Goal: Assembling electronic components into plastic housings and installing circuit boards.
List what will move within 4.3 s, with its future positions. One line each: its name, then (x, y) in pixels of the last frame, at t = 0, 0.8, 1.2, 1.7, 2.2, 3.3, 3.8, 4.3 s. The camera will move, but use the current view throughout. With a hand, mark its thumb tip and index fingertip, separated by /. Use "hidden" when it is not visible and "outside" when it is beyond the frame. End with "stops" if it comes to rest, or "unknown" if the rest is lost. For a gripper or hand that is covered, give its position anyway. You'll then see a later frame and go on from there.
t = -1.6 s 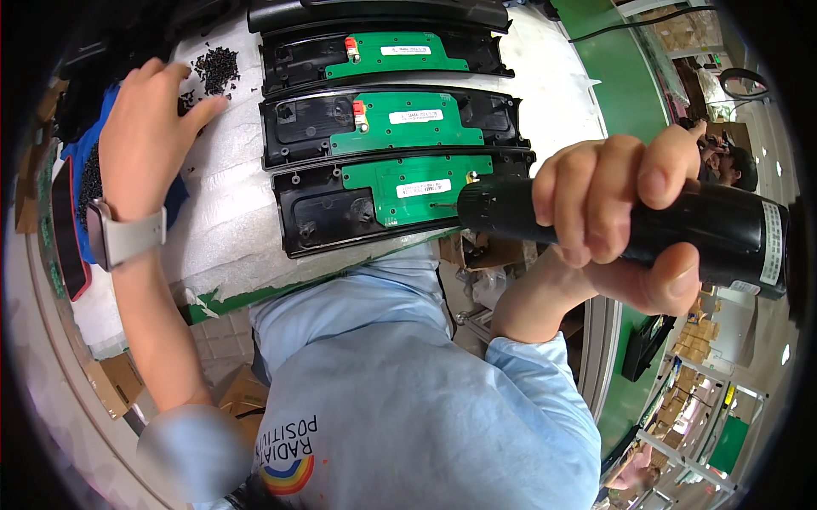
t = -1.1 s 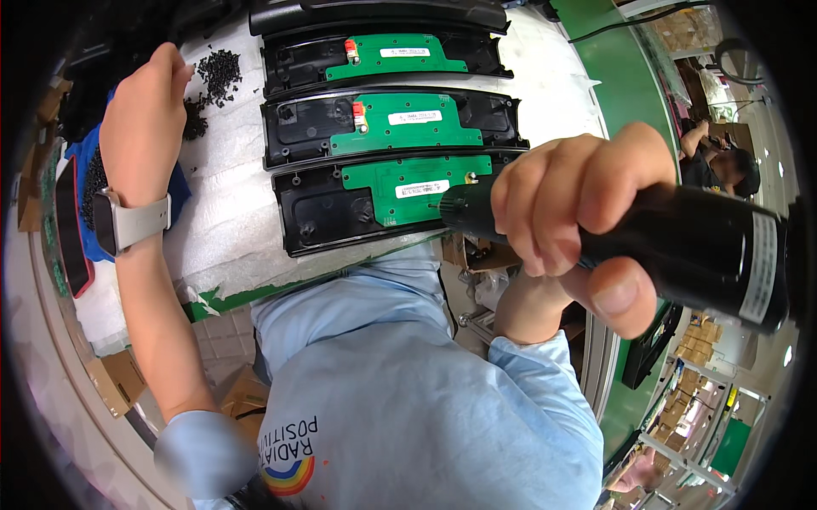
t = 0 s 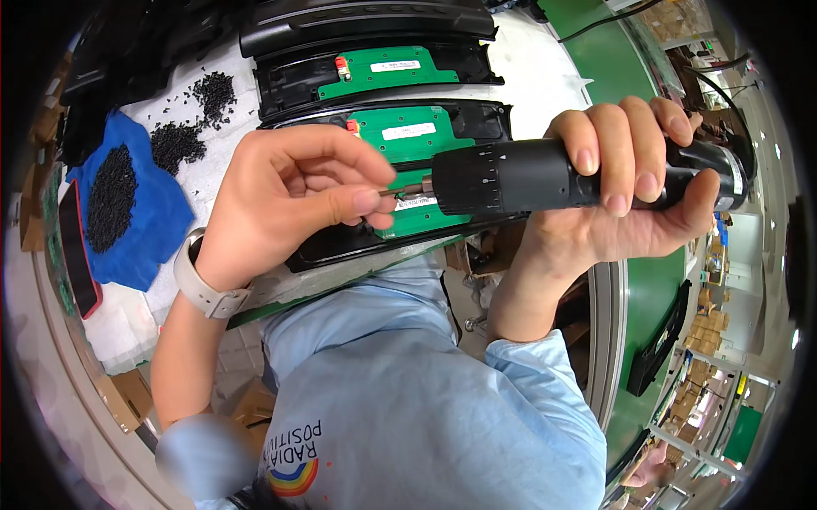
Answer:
black electric screwdriver: (568, 175) (631, 146) (632, 130) (586, 165) (571, 178) (622, 185) (629, 212) (653, 181)
black housing with circuit board: (402, 219) (402, 219) (402, 219) (402, 219) (402, 219) (412, 202) (415, 204) (419, 200)
left hand: (375, 218)/(381, 184) (193, 133)/(175, 130) (231, 84)/(230, 86) (378, 188)/(386, 168) (409, 221)/(414, 143) (389, 249)/(401, 197) (388, 249)/(402, 200) (390, 245)/(417, 197)
right hand: (718, 207)/(692, 133) (666, 124)/(638, 102) (631, 106)/(611, 102) (729, 193)/(708, 128) (722, 195)/(698, 128) (674, 217)/(636, 133) (618, 242)/(608, 164) (730, 205)/(701, 124)

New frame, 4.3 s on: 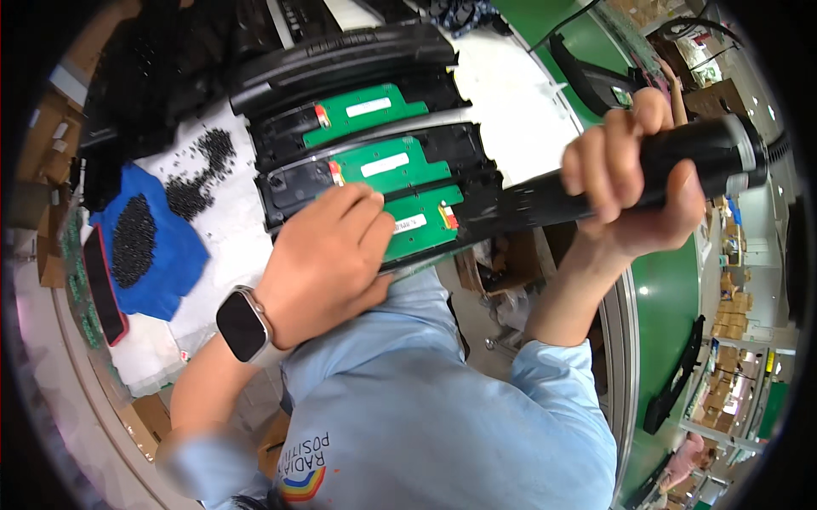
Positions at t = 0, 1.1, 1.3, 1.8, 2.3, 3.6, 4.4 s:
black electric screwdriver: (619, 176) hidden hidden (545, 103) stops
black housing with circuit board: (402, 229) (387, 173) (387, 173) (387, 173) (387, 173) (408, 131) (681, 264)
black housing with circuit board: (355, 115) (355, 115) (355, 115) (355, 115) (355, 115) (453, 146) hidden
left hand: (374, 273)/(390, 229) (304, 129)/(298, 128) (323, 124)/(330, 113) (402, 264)/(420, 223) (404, 261)/(420, 225) (423, 213)/(375, 152) (622, 263)/(626, 249)
right hand: (695, 180)/(644, 101) (493, 69)/(503, 63) (494, 50)/(509, 31) (361, 75)/(356, 42) (392, 82)/(386, 33) (449, 216)/(432, 129) (698, 253)/(699, 257)

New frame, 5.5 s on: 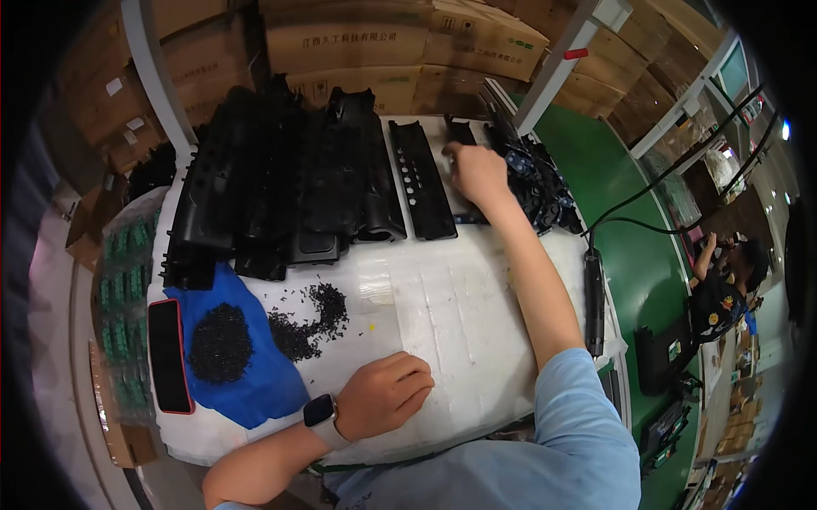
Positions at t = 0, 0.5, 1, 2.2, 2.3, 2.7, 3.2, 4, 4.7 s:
black housing panel with holes: (421, 178) (414, 182) (438, 178) (453, 340) (460, 336) (458, 336) (450, 341) stops
black housing panel with holes: (465, 159) (454, 165) (476, 163) (448, 286) stops
rubber button strip: hidden hidden hidden (466, 275) (477, 278) (455, 249) (409, 287) (432, 286) (454, 303)
left hand: (427, 390)/(427, 387) (427, 387)/(430, 381) (423, 383)/(428, 377) (408, 353)/(400, 322) (409, 354)/(404, 331) (407, 358)/(407, 345) (372, 268)/(371, 258) (394, 302)/(390, 268) (426, 320)/(431, 301)
right hand: (455, 166)/(452, 155) (400, 174)/(425, 165) (425, 181)/(441, 165) (489, 346)/(488, 319) (505, 286)/(505, 271) (455, 249)/(458, 245) (436, 291)/(441, 276) (476, 307)/(476, 296) (484, 292)/(486, 281)

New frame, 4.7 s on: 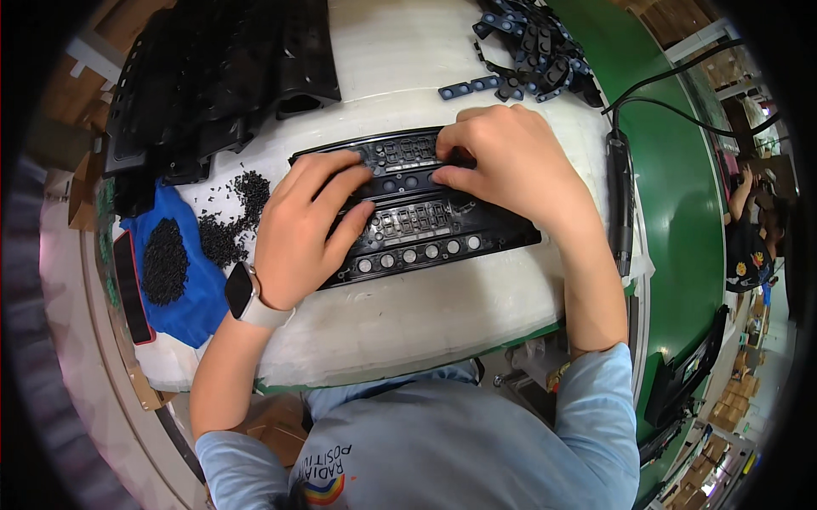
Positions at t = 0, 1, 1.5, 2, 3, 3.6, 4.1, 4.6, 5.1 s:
black housing panel with holes: (421, 233) (421, 233) (421, 233) (421, 233) (422, 231) (424, 230) (429, 308) stops
black housing panel with holes: (402, 163) (420, 159) (405, 163) (405, 163) (405, 163) (405, 163) (405, 162) (410, 196) (420, 243)
black housing panel with holes: hidden hidden hidden hidden hidden hidden hidden (319, 7) (422, 156)
rubber button strip: (470, 87) (483, 103) (417, 141) (395, 220) (426, 255) (433, 250) (438, 330) stops
left hand: (363, 208)/(369, 182) (353, 203)/(355, 185) (346, 196)/(344, 161) (358, 215)/(350, 206) (375, 270)/(374, 255) (388, 276)/(390, 254) (285, 74)/(225, 33) (291, 96)/(245, 45) (346, 218)/(362, 176)
right hand: (453, 169)/(456, 154) (487, 104)/(471, 96) (435, 122)/(429, 116) (439, 209)/(417, 180) (476, 238)/(484, 217) (476, 226)/(485, 216) (429, 192)/(432, 146) (464, 233)/(411, 188) (484, 244)/(433, 212)

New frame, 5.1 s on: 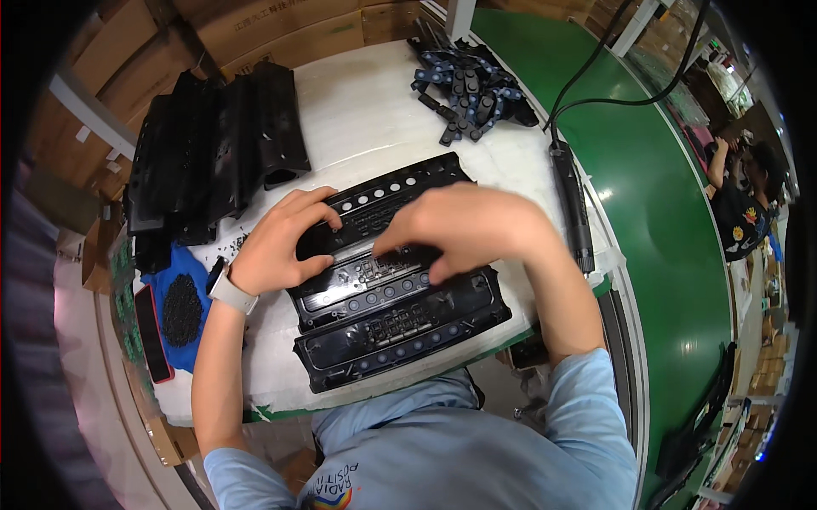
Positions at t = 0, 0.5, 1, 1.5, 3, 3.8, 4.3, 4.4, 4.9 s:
black housing panel with holes: (380, 204) (381, 213) (379, 219) (376, 222) (389, 217) stops
black housing panel with holes: hidden hidden hidden hidden (276, 114) (370, 139) (367, 151) (369, 148) (380, 160)
rubber button strip: hidden (458, 109) (375, 150) (361, 200) (370, 203) (390, 199) stops
left hand: (325, 262)/(333, 226) (321, 245)/(321, 218) (356, 174)/(326, 124) (333, 214)/(335, 202) (295, 142)/(263, 137) (317, 185)/(323, 167) (323, 197)/(328, 182) (325, 191)/(329, 175) (331, 196)/(340, 182)
right hand: (441, 268)/(392, 247) (473, 119)/(468, 111) (404, 154)/(403, 143) (390, 195)/(381, 189) (418, 185)/(413, 184) (470, 128)/(453, 116) (479, 126)/(470, 120) (481, 123)/(474, 116) (488, 87)/(488, 74)

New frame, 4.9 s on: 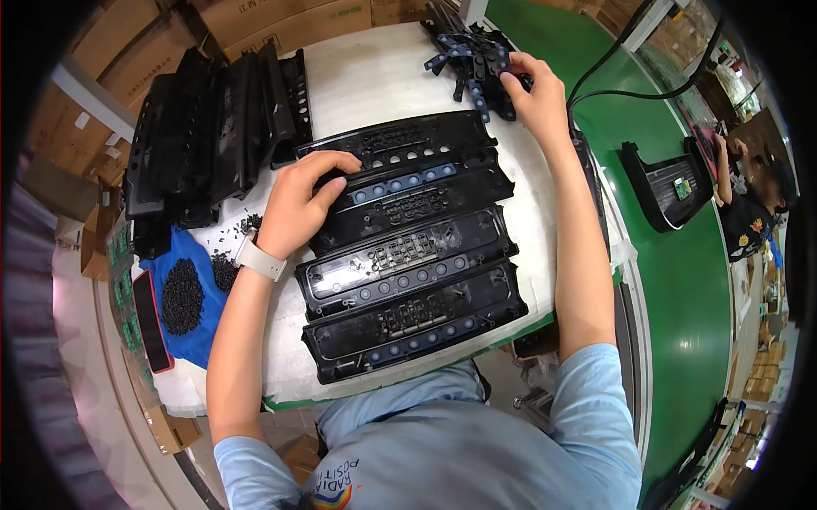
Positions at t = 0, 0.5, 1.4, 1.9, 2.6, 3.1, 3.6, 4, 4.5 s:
black housing panel with holes: (393, 144) (395, 154) (390, 154) (394, 153) (391, 149) (358, 157) stops
rubber button strip: (517, 76) (414, 108) (397, 167) (405, 165) (398, 160) hidden hidden hidden hidden
left hand: (342, 180)/(352, 166) (345, 188)/(348, 180) (348, 185)/(359, 172) (366, 186)/(366, 171) (111, 356)/(102, 345) (205, 365)/(186, 366) (213, 370)/(198, 366) (231, 396)/(216, 397) (215, 405)/(211, 403)
right hand: (505, 76)/(505, 63) (417, 111)/(411, 106) (431, 149)/(428, 147) (431, 132)/(433, 136) (439, 148)/(430, 137) (299, 454)/(296, 448) (327, 455)/(321, 450) (276, 432)/(257, 437) (225, 381)/(222, 380)

